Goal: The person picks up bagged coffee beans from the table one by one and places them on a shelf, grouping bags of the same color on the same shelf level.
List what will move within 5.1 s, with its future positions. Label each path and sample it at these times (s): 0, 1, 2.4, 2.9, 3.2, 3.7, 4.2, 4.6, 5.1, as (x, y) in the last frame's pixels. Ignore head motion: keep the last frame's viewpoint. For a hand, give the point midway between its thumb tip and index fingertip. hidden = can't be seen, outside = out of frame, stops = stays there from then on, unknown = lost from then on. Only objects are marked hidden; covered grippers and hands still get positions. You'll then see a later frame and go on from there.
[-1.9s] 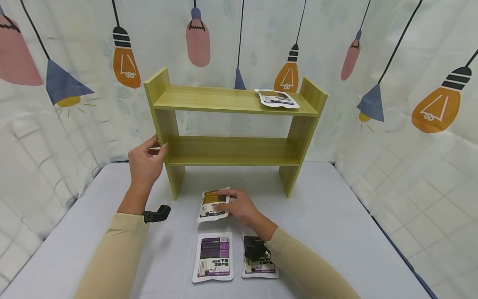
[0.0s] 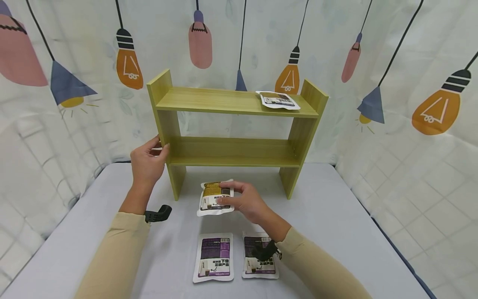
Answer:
yellow-and-white coffee bag: (216, 198) (216, 188) (215, 172) (213, 162) (214, 154) (212, 142) (212, 131) (211, 131) (211, 125)
right hand: (210, 195) (210, 184) (211, 168) (209, 157) (210, 149) (209, 135) (209, 123) (208, 124) (207, 118)

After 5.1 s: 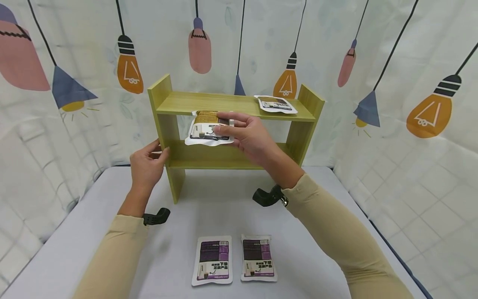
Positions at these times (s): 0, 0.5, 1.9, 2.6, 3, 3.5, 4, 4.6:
yellow-and-white coffee bag: (210, 128) (209, 120) (211, 113) (211, 109) (209, 107) (209, 104) stops
right hand: (207, 121) (205, 116) (203, 112) (202, 107) (201, 105) (201, 104) (205, 108) (205, 108)

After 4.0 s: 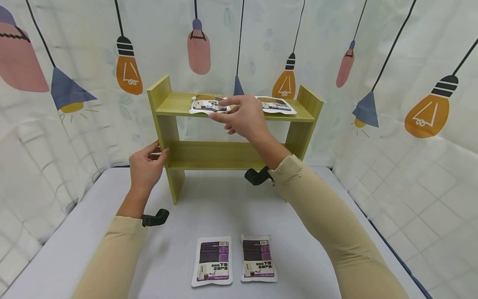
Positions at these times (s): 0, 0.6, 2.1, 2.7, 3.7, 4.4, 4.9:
right hand: (205, 109) (204, 109) (202, 108) (209, 107) (228, 138) (244, 169) (246, 186)

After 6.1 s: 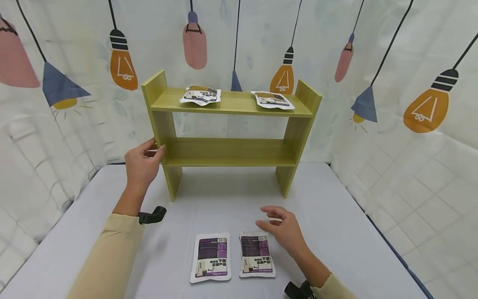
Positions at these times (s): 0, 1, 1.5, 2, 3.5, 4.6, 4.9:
purple-and-white coffee bag: (256, 254) (256, 254) (256, 254) (256, 254) (255, 252) (255, 240) (254, 236)
right hand: (251, 218) (251, 243) (248, 248) (247, 249) (243, 254) (245, 240) (246, 236)

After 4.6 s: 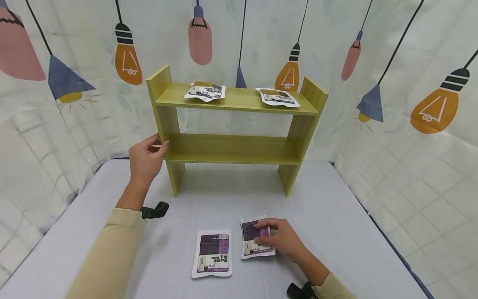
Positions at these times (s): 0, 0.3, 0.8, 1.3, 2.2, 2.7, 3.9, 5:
purple-and-white coffee bag: (257, 238) (257, 233) (257, 225) (258, 218) (261, 202) (263, 195) (266, 177) (270, 168)
right hand: (247, 237) (248, 233) (249, 224) (250, 217) (254, 201) (255, 194) (260, 177) (264, 172)

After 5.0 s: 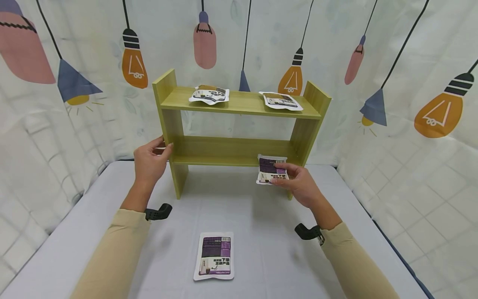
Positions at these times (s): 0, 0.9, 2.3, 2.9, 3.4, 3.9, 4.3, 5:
purple-and-white coffee bag: (273, 170) (273, 169) (272, 162) (271, 159) (271, 155) (270, 154) stops
right hand: (267, 175) (268, 174) (269, 169) (268, 166) (267, 164) stops

